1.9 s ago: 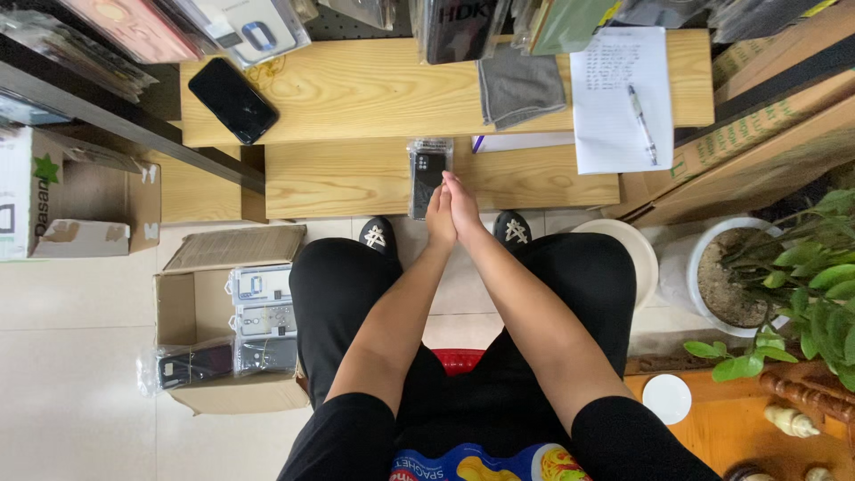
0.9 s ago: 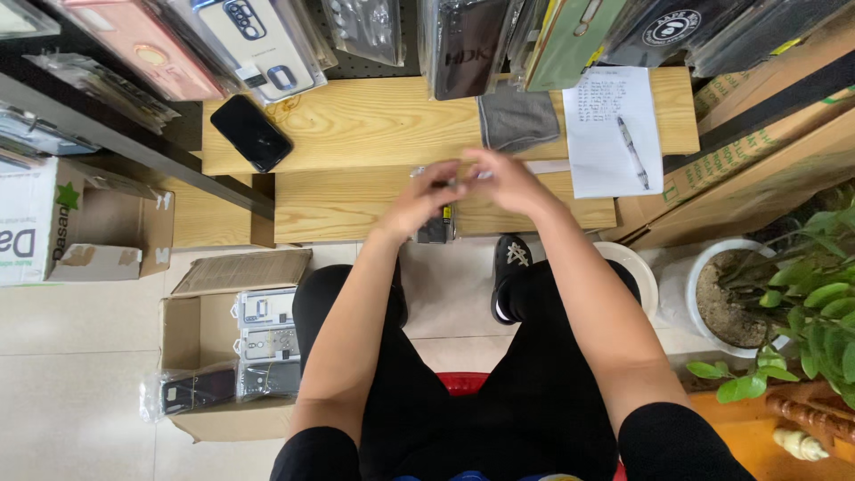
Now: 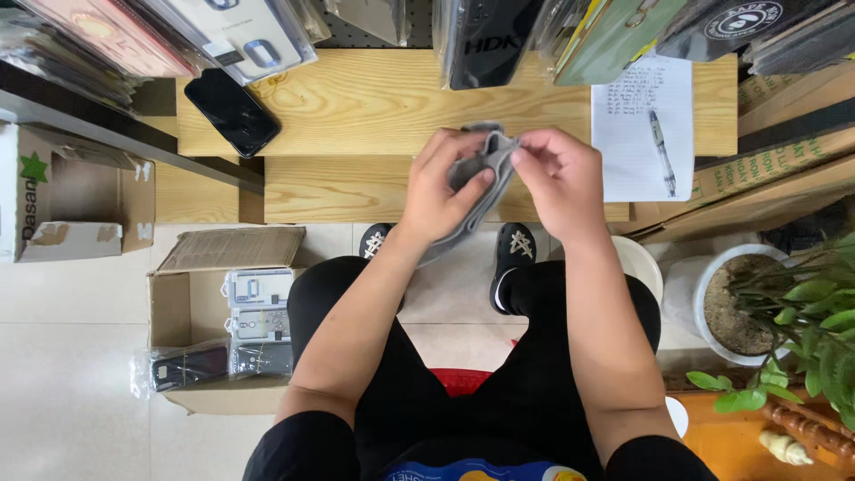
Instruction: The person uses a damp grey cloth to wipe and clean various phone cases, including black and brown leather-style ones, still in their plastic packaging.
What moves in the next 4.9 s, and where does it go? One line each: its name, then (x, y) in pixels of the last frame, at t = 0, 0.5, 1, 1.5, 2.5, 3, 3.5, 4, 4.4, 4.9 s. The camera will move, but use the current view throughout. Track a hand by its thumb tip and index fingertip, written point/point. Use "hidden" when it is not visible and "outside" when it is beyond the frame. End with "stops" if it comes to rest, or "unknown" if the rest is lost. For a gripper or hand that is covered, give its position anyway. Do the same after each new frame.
grey cleaning cloth: (478, 180) (502, 209) (502, 149) (480, 197) (491, 204) (480, 196) (472, 192) (443, 160) (455, 136) (469, 147)
left hand: (493, 176)/(488, 140) (485, 191)/(488, 183) (429, 153)/(429, 142) (454, 185)/(447, 174) (460, 197)/(453, 185) (469, 200)/(464, 171) (443, 177)/(441, 168) (339, 129)/(337, 117) (326, 117)/(318, 106) (341, 124)/(325, 114)
right hand: (521, 157)/(514, 155) (504, 189)/(495, 180) (537, 174)/(522, 177) (459, 221)/(470, 202) (464, 202)/(474, 205) (468, 192)/(474, 195) (457, 226)/(475, 231) (503, 207)/(515, 207) (546, 153)/(547, 136) (566, 147)/(577, 132)

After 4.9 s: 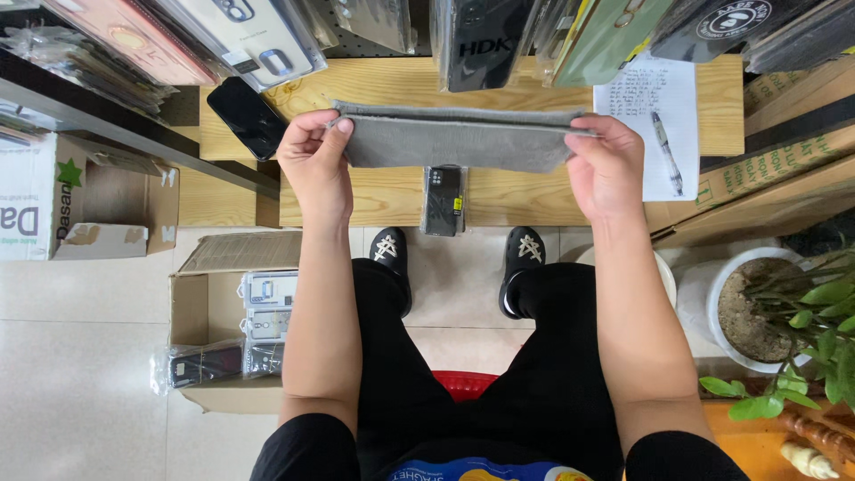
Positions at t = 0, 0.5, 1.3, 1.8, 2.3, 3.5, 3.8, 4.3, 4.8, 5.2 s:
grey cleaning cloth: (457, 139) (464, 144) (478, 166) (477, 183) (470, 174) (459, 168) (462, 178) (466, 137) (451, 126) (458, 128)
left hand: (349, 128)/(334, 120) (358, 129)/(347, 119) (424, 151)/(408, 154) (484, 185)/(469, 172) (485, 184)/(471, 165) (412, 174)/(420, 154) (421, 167)/(425, 158) (429, 113)/(431, 106) (454, 136)/(446, 99) (431, 143)/(422, 95)
right hand: (564, 147)/(574, 133) (574, 136)/(594, 124) (541, 145)/(552, 135) (484, 182)/(500, 149) (489, 179)/(504, 153) (505, 176)/(513, 169) (508, 177)/(516, 167) (493, 105)/(504, 94) (449, 134)/(456, 106) (471, 148)/(495, 107)

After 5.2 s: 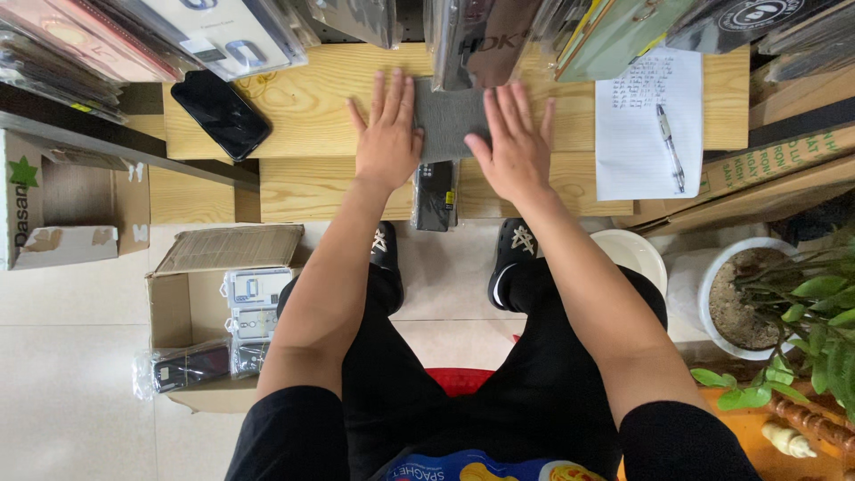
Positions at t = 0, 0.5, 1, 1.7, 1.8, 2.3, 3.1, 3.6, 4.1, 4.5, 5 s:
grey cleaning cloth: (450, 120) (448, 118) (465, 140) (445, 124) (446, 124) (451, 120) (443, 121) (447, 119) (444, 119) (440, 116) (395, 140)
left hand: (421, 136)/(410, 83) (437, 160)/(441, 141) (450, 125)/(442, 130) (451, 133)/(445, 100) (452, 134)/(440, 98) (454, 132)/(432, 92) (431, 126)/(419, 85) (438, 123)/(419, 77) (436, 128)/(406, 80) (375, 132)/(369, 114) (364, 155)/(343, 115)
right hand: (465, 143)/(489, 97) (472, 151)/(453, 141) (487, 117)/(497, 94) (447, 139)/(448, 110) (449, 140)/(448, 104) (451, 132)/(469, 96) (452, 121)/(465, 104) (452, 121)/(467, 103) (452, 156)/(459, 110) (385, 172)/(399, 108) (399, 156)/(386, 133)

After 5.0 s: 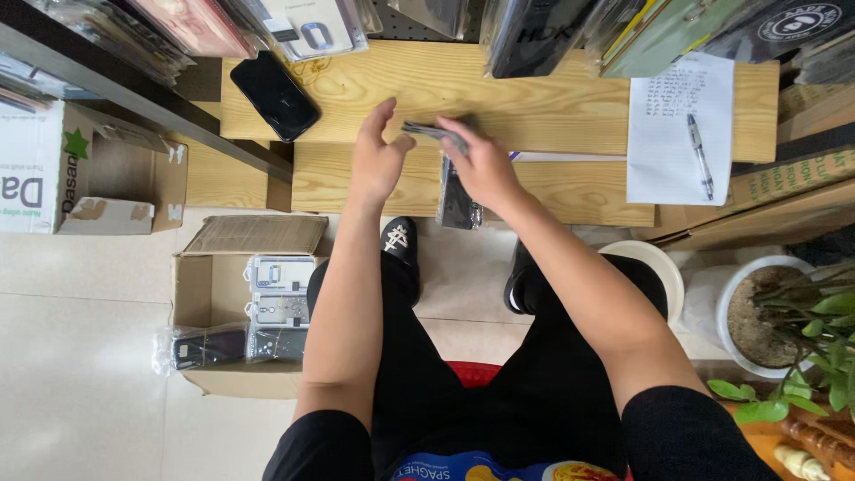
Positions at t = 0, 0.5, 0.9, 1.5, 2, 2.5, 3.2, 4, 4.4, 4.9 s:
grey cleaning cloth: (444, 131) (504, 186) (514, 229) (554, 159) (576, 140) (570, 141) (588, 133) (565, 125) (510, 153) (475, 201)
black phone case in plastic packaging: (458, 196) (458, 196) (458, 196) (458, 196) (467, 187) (465, 190) (522, 217) (539, 195) (522, 130) (447, 111)
left hand: (411, 145)/(393, 107) (493, 183)/(489, 174) (518, 220)/(512, 207) (454, 158)/(458, 177) (472, 226)/(438, 205) (463, 228)/(432, 214) (522, 268)/(508, 242) (531, 237)/(533, 144) (473, 195)/(497, 145) (437, 156)/(418, 102)
right hand: (446, 146)/(436, 124) (536, 186)/(528, 190) (512, 233)/(524, 236) (581, 152)/(564, 137) (610, 129)/(599, 121) (598, 126)/(591, 123) (597, 125)/(583, 148) (543, 180)/(554, 119) (487, 228)/(487, 168) (499, 248)/(466, 206)

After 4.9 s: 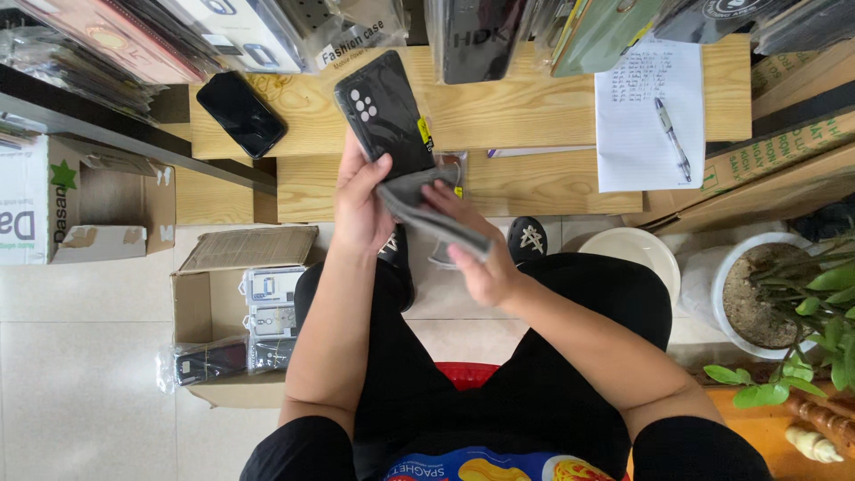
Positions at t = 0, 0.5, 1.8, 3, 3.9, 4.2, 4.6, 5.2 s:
grey cleaning cloth: (427, 207) (486, 142) (513, 169) (463, 151) (413, 231) (477, 204) (454, 158) (434, 201)
black phone case in plastic packaging: (386, 120) (469, 222) (423, 163) (455, 232) (359, 165) (367, 172) (440, 237) (412, 188)
left hand: (389, 164)/(367, 112) (479, 231)/(498, 177) (435, 177)/(434, 141) (448, 202)/(461, 169) (310, 121)/(363, 101) (338, 137)/(357, 96) (417, 168)/(463, 156) (362, 150)/(443, 144)
right hand: (453, 252)/(420, 212) (475, 211)/(469, 145) (521, 209)/(525, 174) (449, 208)/(437, 154) (407, 286)/(385, 253) (505, 201)/(488, 187) (434, 219)/(426, 164) (425, 265)/(405, 237)

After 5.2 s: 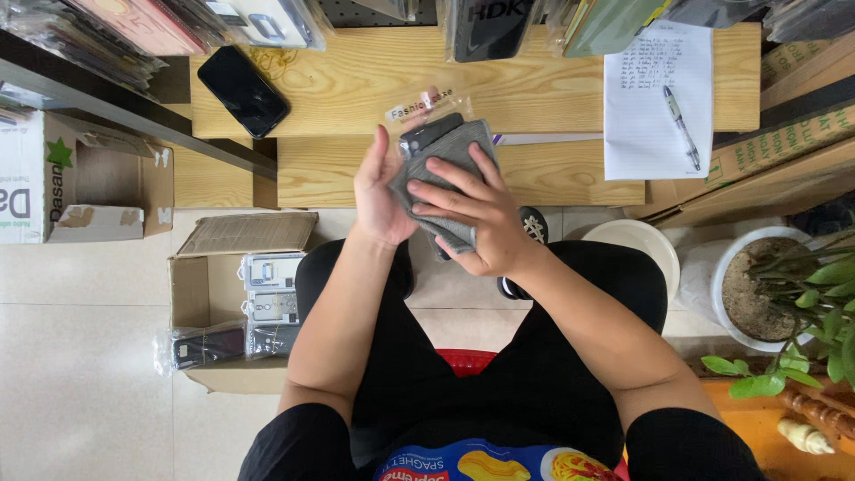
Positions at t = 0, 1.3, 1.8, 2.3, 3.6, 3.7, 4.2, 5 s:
grey cleaning cloth: (444, 180) (485, 173) (505, 166) (492, 175) (532, 141) (531, 140) (518, 150) (504, 160)
black phone case in plastic packaging: (434, 150) (402, 114) (419, 123) (407, 116) (435, 134) (431, 129) (417, 125) (399, 121)
left hand: (371, 126)/(453, 123) (415, 131)/(407, 113) (433, 142)/(423, 123) (418, 138)/(408, 114) (443, 148)/(437, 129) (439, 144)/(431, 125) (453, 153)/(439, 126) (437, 148)/(424, 122)
right hand: (432, 244)/(413, 217) (497, 176)/(497, 135) (509, 153)/(499, 126) (508, 164)/(500, 149) (512, 136)/(522, 119) (514, 135)/(527, 118) (500, 149)/(518, 129) (540, 127)/(502, 111)

